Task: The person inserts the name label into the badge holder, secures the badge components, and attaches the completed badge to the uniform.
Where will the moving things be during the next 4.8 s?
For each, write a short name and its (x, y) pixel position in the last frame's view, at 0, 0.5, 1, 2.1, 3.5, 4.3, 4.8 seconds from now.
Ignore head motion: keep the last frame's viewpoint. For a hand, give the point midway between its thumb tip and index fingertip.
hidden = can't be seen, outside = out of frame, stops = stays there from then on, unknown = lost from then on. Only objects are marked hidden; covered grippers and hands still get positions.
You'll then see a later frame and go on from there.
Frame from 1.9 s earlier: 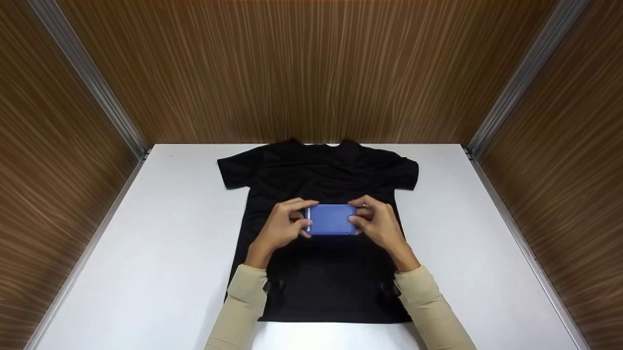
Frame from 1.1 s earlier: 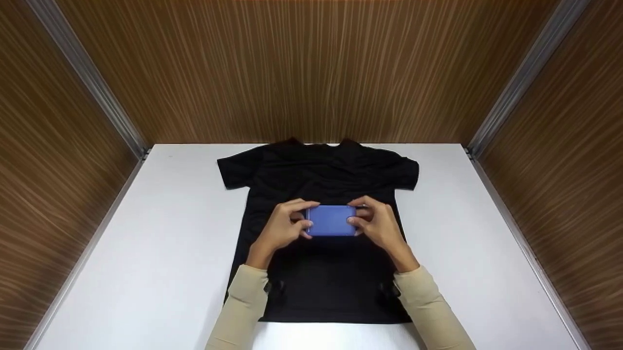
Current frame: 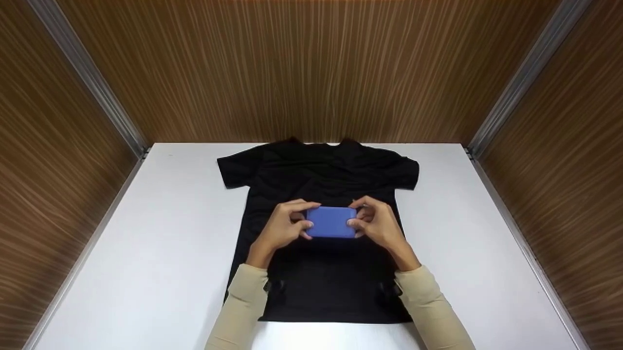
right hand: (354, 213) (353, 212) (352, 209) (348, 210) (384, 196) (381, 194) (374, 198)

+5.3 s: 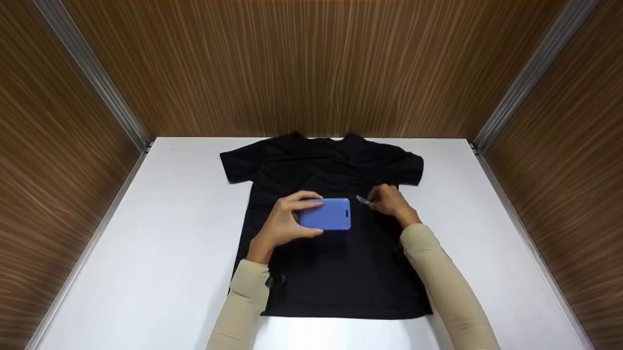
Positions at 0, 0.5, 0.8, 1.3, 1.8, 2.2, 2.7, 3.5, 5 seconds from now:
blue badge holder: (326, 214) (325, 214) (325, 213) (325, 213) (325, 213) (325, 212) (325, 210) (328, 214) (331, 237)
metal badge clip with clear strap: (367, 202) (365, 203) (366, 205) (367, 208) (362, 210) (361, 210) (358, 211) (357, 213) (334, 229)
right hand: (375, 201) (374, 202) (375, 206) (377, 208) (371, 210) (367, 208) (366, 209) (364, 212) (344, 226)

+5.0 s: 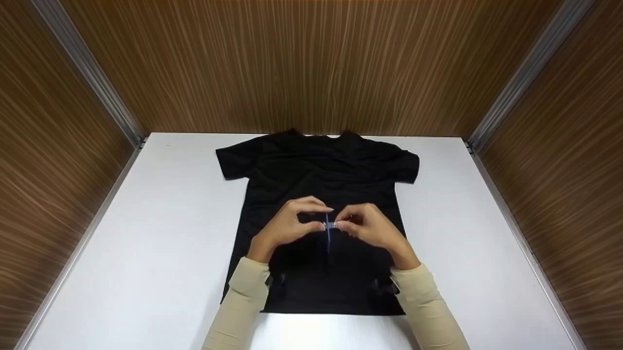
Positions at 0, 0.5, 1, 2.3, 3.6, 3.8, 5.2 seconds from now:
blue badge holder: (328, 234) (327, 239) (325, 238) (318, 236) (311, 234) (307, 239) (336, 242)
left hand: (335, 218) (334, 227) (337, 227) (332, 226) (325, 227) (328, 228) (338, 211)
right hand: (341, 223) (339, 225) (337, 224) (337, 220) (333, 220) (334, 222) (341, 211)

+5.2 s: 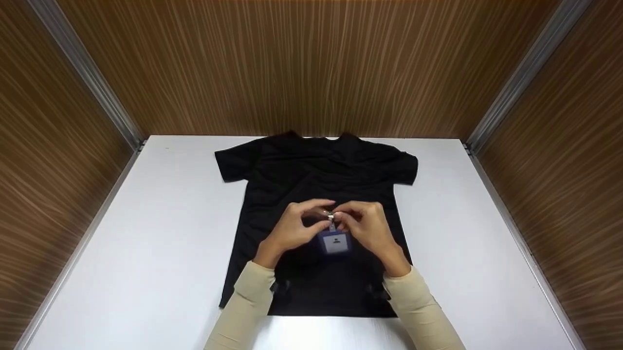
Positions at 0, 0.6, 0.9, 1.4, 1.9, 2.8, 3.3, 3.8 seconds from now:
blue badge holder: (335, 243) (330, 246) (330, 245) (329, 247) (329, 247) (333, 249) (333, 240) (332, 214)
metal badge clip with clear strap: (331, 220) (332, 219) (331, 219) (330, 220) (330, 221) (332, 223) (333, 214) (332, 183)
left hand: (337, 212) (339, 213) (338, 212) (337, 214) (336, 213) (338, 216) (338, 201) (336, 171)
right hand: (339, 212) (341, 209) (342, 210) (342, 211) (342, 210) (346, 209) (345, 202) (357, 166)

